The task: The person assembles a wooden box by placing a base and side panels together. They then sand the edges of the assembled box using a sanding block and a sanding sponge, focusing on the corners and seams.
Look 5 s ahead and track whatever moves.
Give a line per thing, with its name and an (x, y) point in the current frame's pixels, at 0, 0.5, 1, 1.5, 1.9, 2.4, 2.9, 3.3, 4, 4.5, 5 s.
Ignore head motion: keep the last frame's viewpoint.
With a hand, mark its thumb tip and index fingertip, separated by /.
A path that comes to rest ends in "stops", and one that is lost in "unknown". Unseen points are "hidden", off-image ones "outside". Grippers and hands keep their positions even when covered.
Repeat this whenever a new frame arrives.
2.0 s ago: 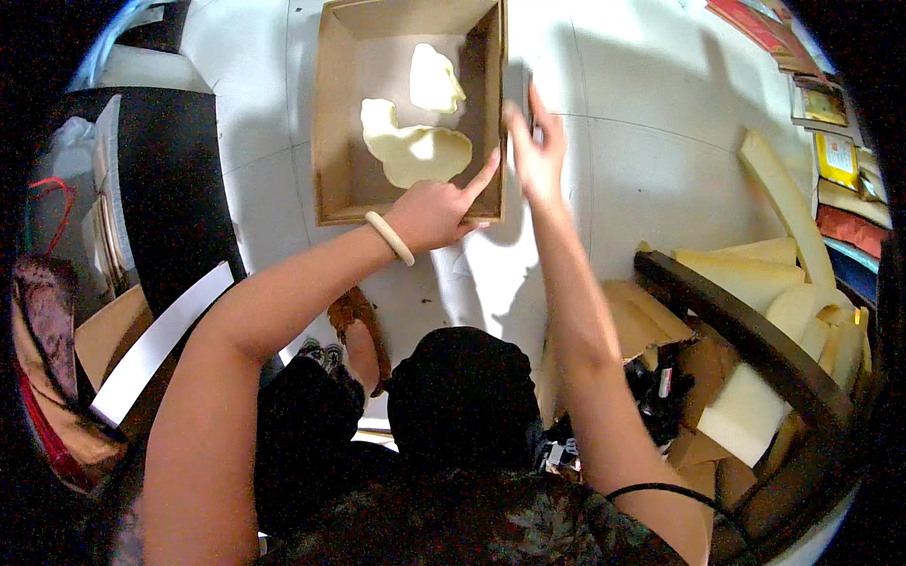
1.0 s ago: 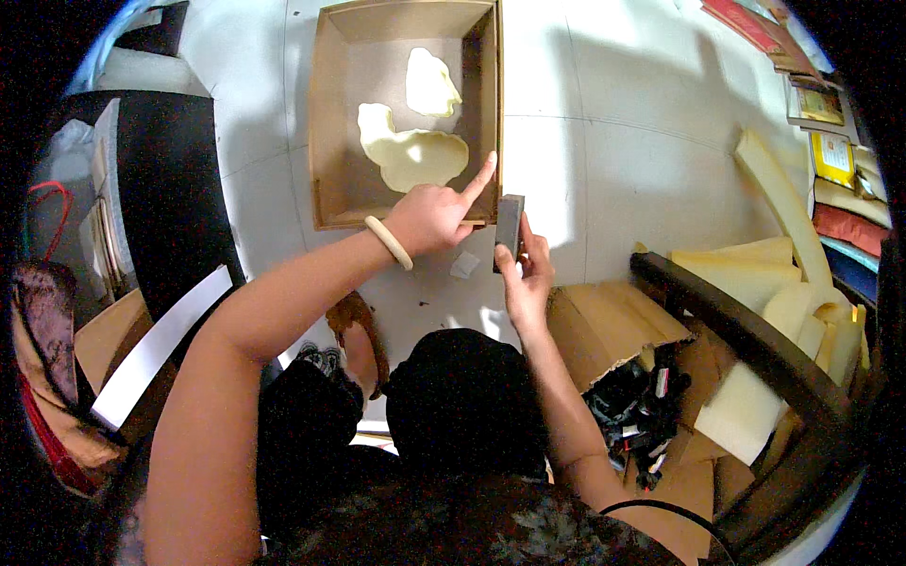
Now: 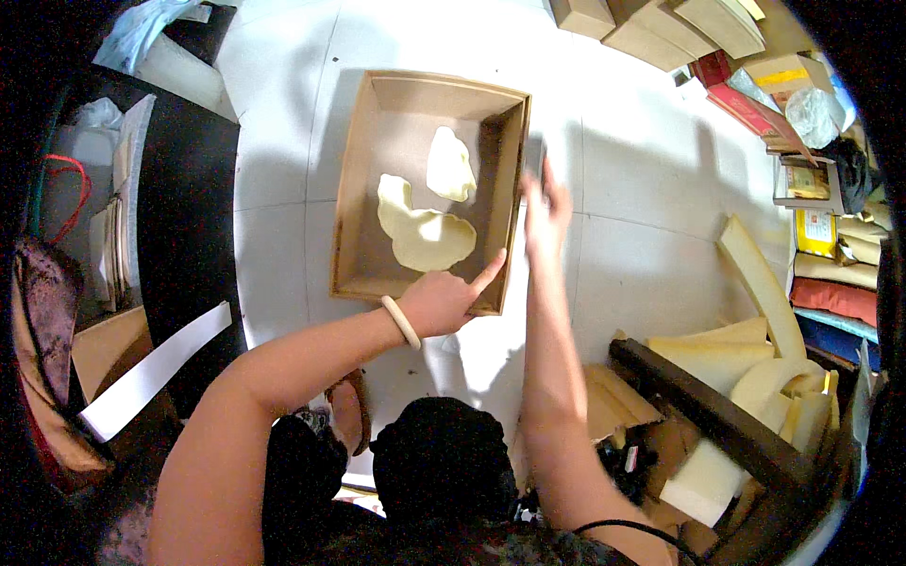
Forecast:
dark gray sanding block: (534, 163) (558, 102) (546, 95) (520, 165) (522, 154) (518, 214) (519, 191) (518, 187) (532, 168) (517, 279) (559, 314)
left hand: (484, 316)/(502, 253) (485, 317)/(508, 253) (482, 316)/(505, 252) (473, 313)/(496, 248) (479, 312)/(501, 246) (473, 310)/(492, 245) (478, 308)/(495, 244) (476, 312)/(494, 245) (489, 305)/(485, 266) (484, 305)/(463, 295) (549, 207)/(527, 206)
right hand: (529, 187)/(549, 167) (540, 130)/(556, 117) (536, 120)/(556, 108) (514, 166)/(539, 146) (522, 157)/(541, 140) (509, 213)/(529, 191) (514, 197)/(534, 176) (509, 188)/(530, 165) (519, 205)/(543, 182) (506, 292)/(532, 263) (554, 323)/(567, 309)

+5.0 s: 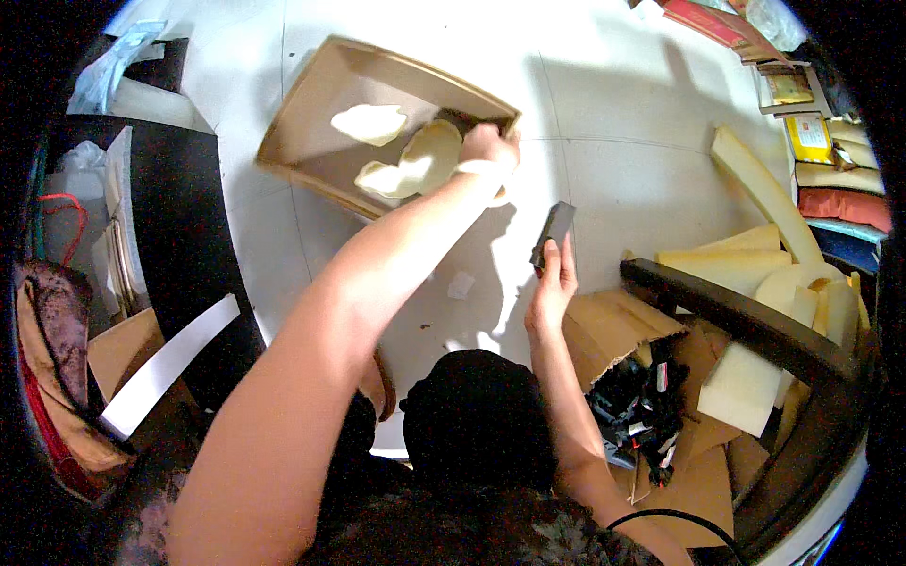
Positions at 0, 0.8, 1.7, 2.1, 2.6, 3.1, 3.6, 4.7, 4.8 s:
open wooden box with cream inserts: (389, 134) (374, 140) (369, 144) (366, 145) (368, 146) (374, 141) (383, 136) (369, 142) (369, 141)
dark gray sanding block: (553, 235) (501, 206) (498, 201) (495, 182) (496, 156) (496, 98) (501, 50) (500, 183) (498, 160)
left hand: (518, 133)/(497, 140) (468, 208)/(470, 177) (458, 208)/(467, 151) (461, 205)/(468, 147) (462, 209)/(473, 147) (468, 201)/(477, 140) (473, 202)/(488, 141) (460, 201)/(471, 147) (461, 199)/(473, 146)
right hand: (549, 243)/(561, 230) (495, 211)/(511, 189) (490, 200)/(508, 174) (487, 182)/(504, 157) (489, 156)/(507, 132) (493, 115)/(507, 101) (496, 75)/(512, 64) (490, 191)/(508, 167) (490, 178)/(508, 154)

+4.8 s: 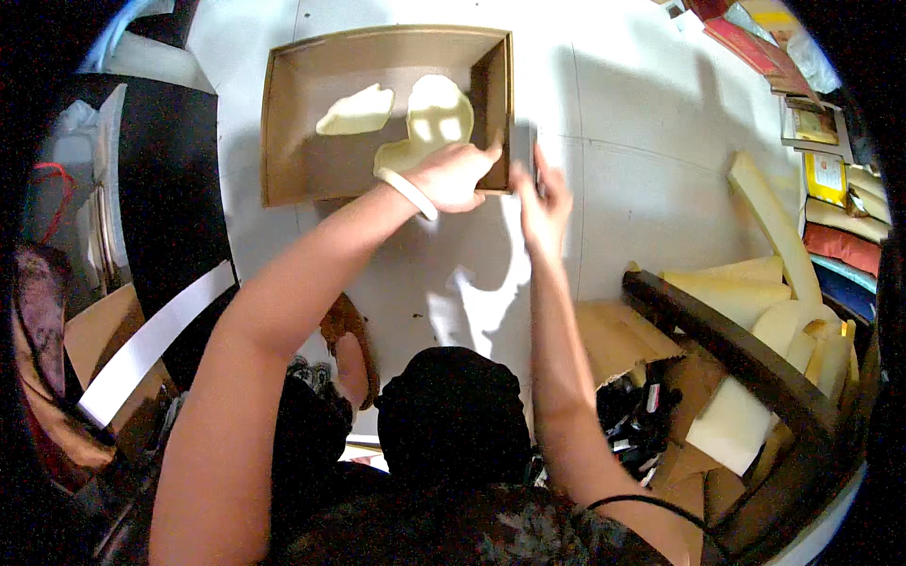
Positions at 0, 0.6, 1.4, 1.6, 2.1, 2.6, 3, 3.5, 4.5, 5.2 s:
dark gray sanding block: (524, 156) (537, 27) (563, 389) (652, 550) outside outside stops
left hand: (479, 190)/(500, 137) (486, 197)/(507, 138) (397, 320)/(384, 328) (379, 452)/(379, 388) (438, 499)/(443, 462) (408, 558)/(417, 532) outside outside (524, 541)/(528, 535) (540, 533)/(549, 536)
right hand: (513, 173)/(536, 151) (529, 53)/(547, 45) (548, 409)/(561, 378) outside/(666, 517) outside outside outside outside outside outside

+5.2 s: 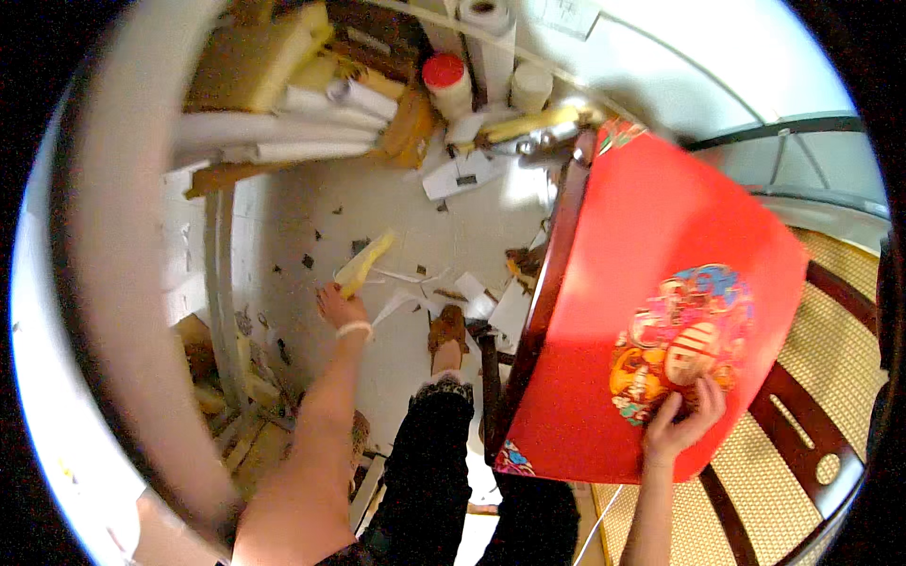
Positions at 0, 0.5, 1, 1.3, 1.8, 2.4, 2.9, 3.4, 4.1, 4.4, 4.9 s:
flat yellow foam sheet: (364, 263) (321, 51) (306, 32) (306, 32) (306, 32) (306, 32) hidden hidden hidden hidden hidden
narrow yellow sponge strip: (535, 123) (535, 123) (535, 123) (535, 123) (519, 122) (450, 166) outside outside outside outside outside
left hand: (351, 293)/(332, 283) (285, 74)/(262, 105) (625, 262)/(554, 187) (621, 301)/(558, 224) (489, 137)/(488, 133) (461, 211)/(444, 208) outside outside outside outside outside
right hand: (678, 393)/(704, 380) (664, 387)/(681, 372) (669, 387)/(684, 374) (663, 389)/(683, 377) (699, 264)/(716, 241) (696, 256)/(715, 236) outside outside outside outside outside

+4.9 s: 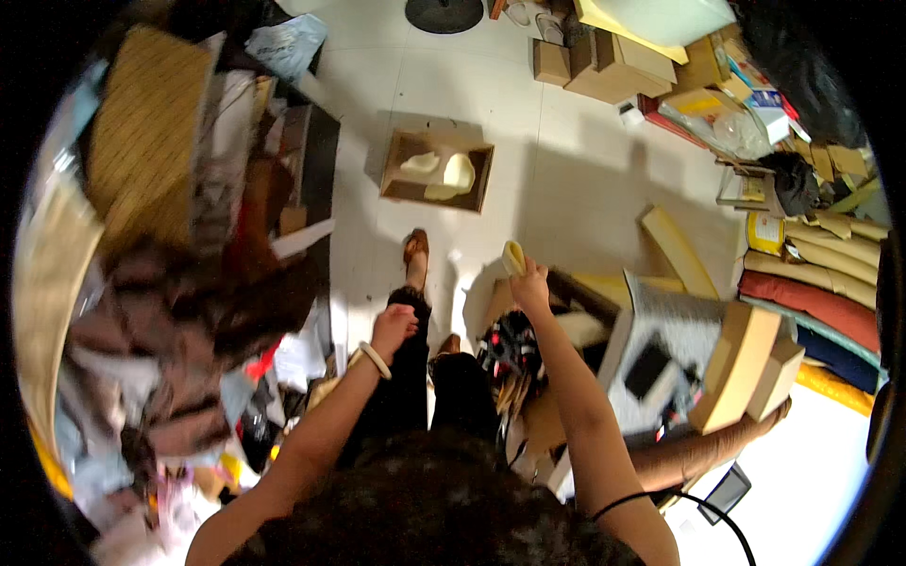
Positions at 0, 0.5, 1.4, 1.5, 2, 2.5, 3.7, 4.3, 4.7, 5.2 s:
narrow yellow sponge strip: (515, 259) (500, 160) (457, 244) (412, 252) (458, 222) (432, 203) (501, 219) (536, 214) (443, 126) (399, 115)
left hand: (411, 309)/(413, 310) (472, 266)/(475, 268) (449, 284)/(453, 287) (436, 284)/(440, 285) (424, 277)/(429, 278) (435, 277)/(440, 279) (448, 284)/(452, 285) (449, 276)/(454, 279) (443, 267)/(449, 268) (432, 257)/(439, 257)
right hand: (515, 272)/(526, 255) (503, 179)/(502, 169) (457, 256)/(464, 246) (424, 263)/(424, 249) (454, 228)/(453, 223) (450, 218)/(438, 211) (492, 230)/(494, 226) (540, 225)/(546, 213) (469, 138)/(477, 135) (412, 128)/(419, 126)

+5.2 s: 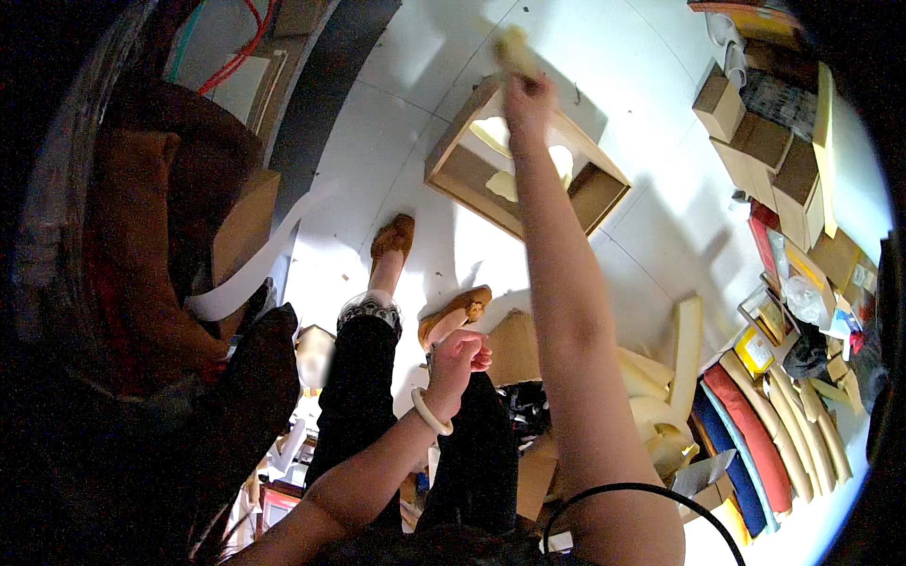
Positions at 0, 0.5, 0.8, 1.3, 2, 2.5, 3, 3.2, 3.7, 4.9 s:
narrow yellow sponge strip: (517, 54) (496, 38) (408, 142) (493, 70) (409, 184) (522, 66) (493, 95) (466, 54) (475, 71) (597, 282)
left hand: (477, 340)/(486, 341) (477, 340)/(486, 340) (483, 340)/(491, 343) (489, 348)/(497, 350) (459, 341)/(467, 344) (466, 346)/(475, 349) (466, 343)/(476, 343) (467, 348)/(476, 348) (460, 349)/(470, 350) (469, 359)/(476, 357)
right hand: (518, 80)/(528, 81) (489, 66)/(500, 47) (439, 159)/(434, 134) (473, 129)/(474, 119) (440, 180)/(435, 161) (535, 99)/(520, 75) (495, 102)/(480, 84) (494, 80)/(483, 56) (477, 100)/(476, 78) (602, 275)/(601, 266)

